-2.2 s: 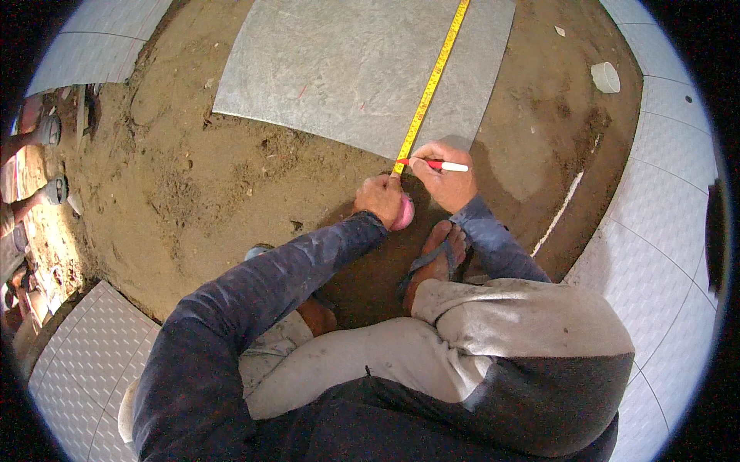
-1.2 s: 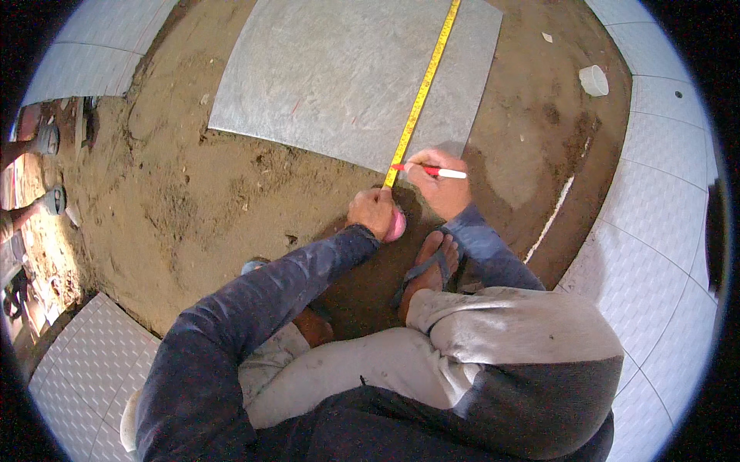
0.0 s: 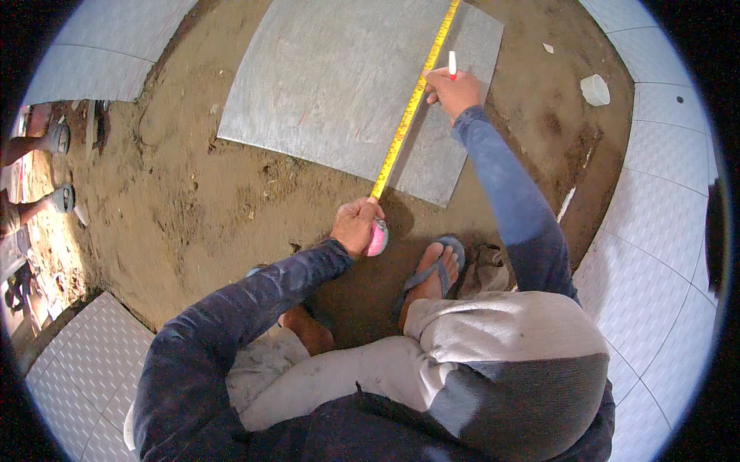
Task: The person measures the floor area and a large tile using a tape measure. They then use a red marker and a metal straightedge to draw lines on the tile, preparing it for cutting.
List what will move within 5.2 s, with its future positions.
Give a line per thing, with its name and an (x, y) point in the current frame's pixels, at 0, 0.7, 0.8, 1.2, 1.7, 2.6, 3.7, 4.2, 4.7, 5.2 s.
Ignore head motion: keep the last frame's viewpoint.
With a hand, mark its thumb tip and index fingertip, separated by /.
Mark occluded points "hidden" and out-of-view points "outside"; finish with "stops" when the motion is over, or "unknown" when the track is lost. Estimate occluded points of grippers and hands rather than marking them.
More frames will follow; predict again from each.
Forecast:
pink tape measure with yellow blade: (376, 237) (352, 223) (351, 222) (357, 222) (357, 222) (360, 222) (370, 235) (322, 234) (189, 258) (293, 235)
red marker with white cap: (452, 75) (434, 60) (443, 68) (429, 81) (402, 88) (417, 88) (515, 125) (518, 120) (447, 123) (440, 92)
left hand: (372, 200)/(379, 219) (345, 190)/(351, 206) (343, 188)/(348, 204) (348, 188)/(353, 206) (347, 188)/(351, 204) (349, 187)/(353, 204) (363, 194)/(369, 212) (328, 189)/(333, 209) (190, 218)/(198, 241) (296, 196)/(299, 219)
right hand: (424, 72)/(426, 79) (405, 54)/(408, 70) (430, 42)/(420, 64) (407, 81)/(405, 82) (386, 95)/(386, 98) (397, 92)/(396, 93) (504, 108)/(489, 111) (503, 104)/(495, 102) (431, 121)/(432, 118) (421, 93)/(420, 96)

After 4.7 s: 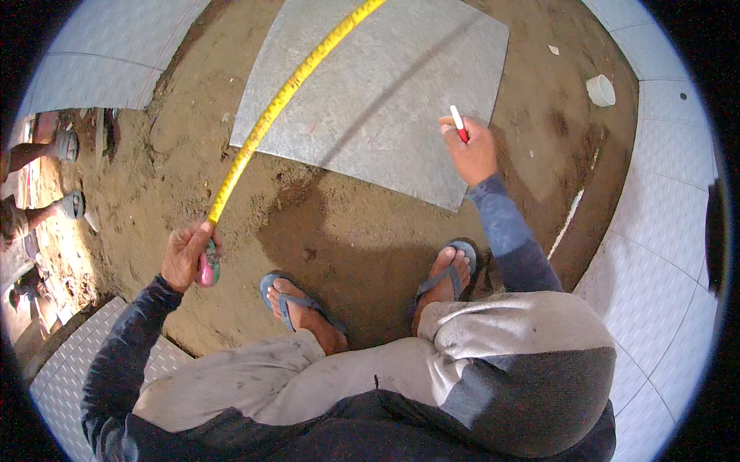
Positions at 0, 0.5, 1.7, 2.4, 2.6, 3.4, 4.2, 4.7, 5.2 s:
pink tape measure with yellow blade: (207, 263) (309, 240) (309, 226) (307, 230) (306, 225) (306, 208) (310, 209) (325, 217) (269, 218)
red marker with white cap: (461, 129) (454, 99) (452, 77) (439, 142) (485, 118) (413, 55) (352, 80) (366, 68) (522, 126)
left hand: (208, 224)/(215, 247) (313, 202)/(316, 224) (308, 186)/(316, 206) (306, 190)/(315, 210) (303, 188)/(311, 206) (304, 176)/(309, 193) (306, 176)/(311, 193) (320, 181)/(328, 200) (283, 177)/(292, 199)
right hand: (446, 128)/(446, 124) (435, 100)/(434, 102) (435, 80)/(453, 91) (423, 151)/(450, 147) (463, 116)/(484, 130) (412, 25)/(395, 48) (336, 88)/(341, 91) (345, 70)/(345, 76) (530, 91)/(509, 88)

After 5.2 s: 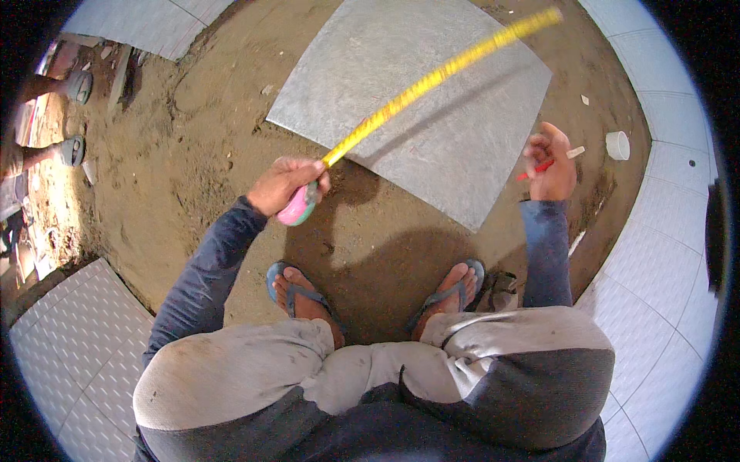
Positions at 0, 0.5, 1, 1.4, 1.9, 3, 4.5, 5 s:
pink tape measure with yellow blade: (298, 204) (284, 261) (271, 246) (239, 187) (261, 132) (262, 141) stops
red marker with white cap: (549, 164) (552, 210) (546, 227) (509, 244) (503, 229) (492, 232) (509, 222) (435, 191)
left hand: (322, 166)/(325, 190) (316, 241)/(310, 258) (299, 228)/(295, 238) (276, 172)/(261, 181) (294, 123)/(277, 125) (293, 128)/(275, 132) stops
right hand: (564, 135)/(544, 127) (558, 185)/(554, 184) (539, 202)/(553, 200) (500, 223)/(500, 220) (483, 220)/(484, 223) (481, 230)/(488, 232) (497, 208)/(493, 211) (422, 182)/(421, 182)

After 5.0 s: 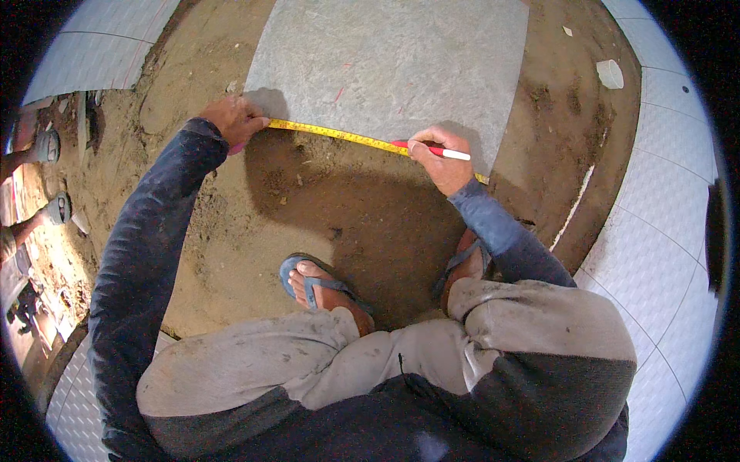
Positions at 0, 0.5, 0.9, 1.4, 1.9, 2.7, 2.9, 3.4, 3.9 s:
pink tape measure with yellow blade: (238, 143) (238, 142) (238, 143) (239, 142) (240, 145) (240, 145) (239, 143) (228, 169) (240, 200)
red marker with white cap: (431, 149) (432, 151) (433, 147) (390, 129) (371, 126) (456, 179) (474, 179) (540, 171) (533, 185)
left hand: (266, 120)/(253, 128) (268, 118)/(254, 126) (268, 118)/(250, 131) (269, 120)/(254, 127) (269, 119)/(255, 127) (269, 124)/(257, 127) (267, 123)/(254, 127) (258, 152)/(249, 163) (258, 154)/(256, 183)
right hand: (416, 143)/(415, 143) (416, 143)/(415, 145) (420, 136)/(418, 141) (372, 126)/(369, 124) (354, 123)/(354, 123) (459, 161)/(440, 174) (486, 160)/(460, 172) (560, 150)/(533, 159) (517, 179)/(515, 185)

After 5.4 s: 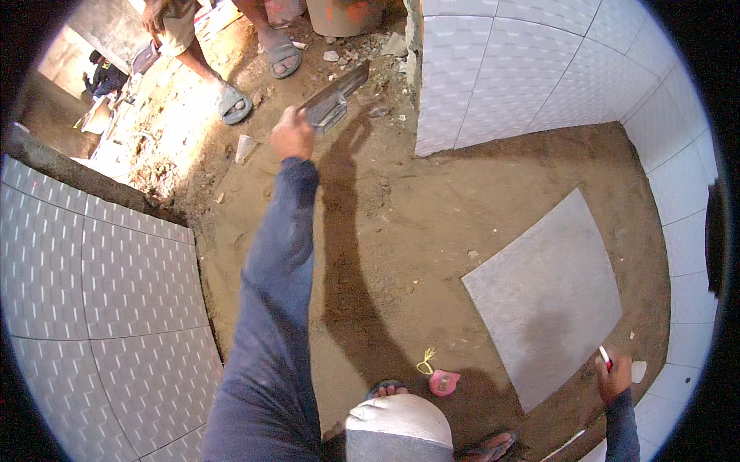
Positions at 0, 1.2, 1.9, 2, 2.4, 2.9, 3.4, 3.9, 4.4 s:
red marker with white cap: (607, 362) (489, 349) (465, 326) (471, 340) (530, 379) (526, 377) (527, 376) (529, 351) (525, 330)
rectangular metal trowel (straightedge): (330, 102) (528, 310) (505, 295) (509, 293) (500, 297) stops
left hand: (304, 113)/(294, 112) (529, 297)/(515, 288) (500, 291)/(498, 279) (502, 289)/(501, 279) (501, 295)/(500, 287) stops
right hand: (599, 365)/(605, 358) (487, 340)/(488, 343) (465, 323)/(472, 321) (471, 332)/(482, 328) (531, 366)/(534, 365) (526, 366)/(529, 365) (527, 364)/(530, 362) (546, 342)/(526, 336) (531, 319)/(529, 319)

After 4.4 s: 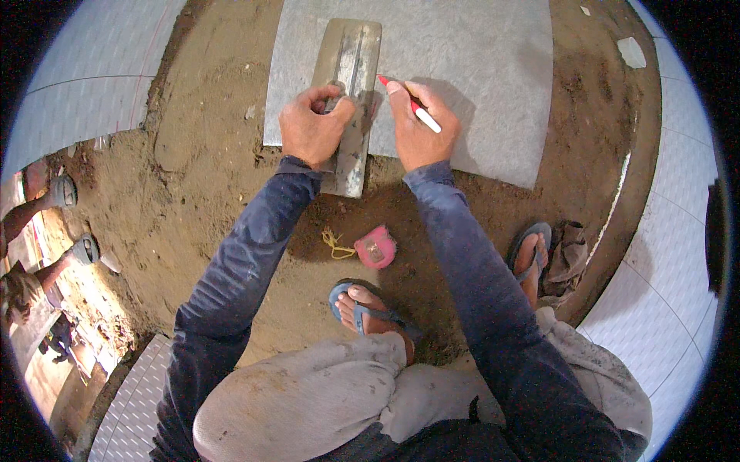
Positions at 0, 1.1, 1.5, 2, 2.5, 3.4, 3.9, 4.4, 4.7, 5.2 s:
red marker with white cap: (409, 104) (562, 121) (542, 159) (534, 160) (529, 157) (480, 115) (464, 168) (530, 59) (506, 66) (495, 78)
rectangular metal trowel (straightedge): (345, 107) (211, 99) (342, 101) (409, 114) (410, 116) (410, 116) (412, 116) (404, 56) (411, 51) (399, 55)
left hand: (344, 103)/(332, 96) (188, 89)/(189, 86) (330, 90)/(326, 83) (411, 110)/(400, 104) (414, 111)/(402, 106) (416, 112)/(401, 104) (421, 111)/(404, 103) (398, 38)/(404, 22) (406, 32)/(410, 23) (354, 51)/(361, 28)
right hand: (397, 86)/(401, 87) (567, 98)/(553, 99) (547, 120)/(527, 130) (528, 131)/(511, 147) (522, 131)/(505, 145) (473, 103)/(474, 104) (454, 155)/(456, 159) (513, 45)/(518, 22) (474, 73)/(490, 36) (469, 92)/(484, 47)

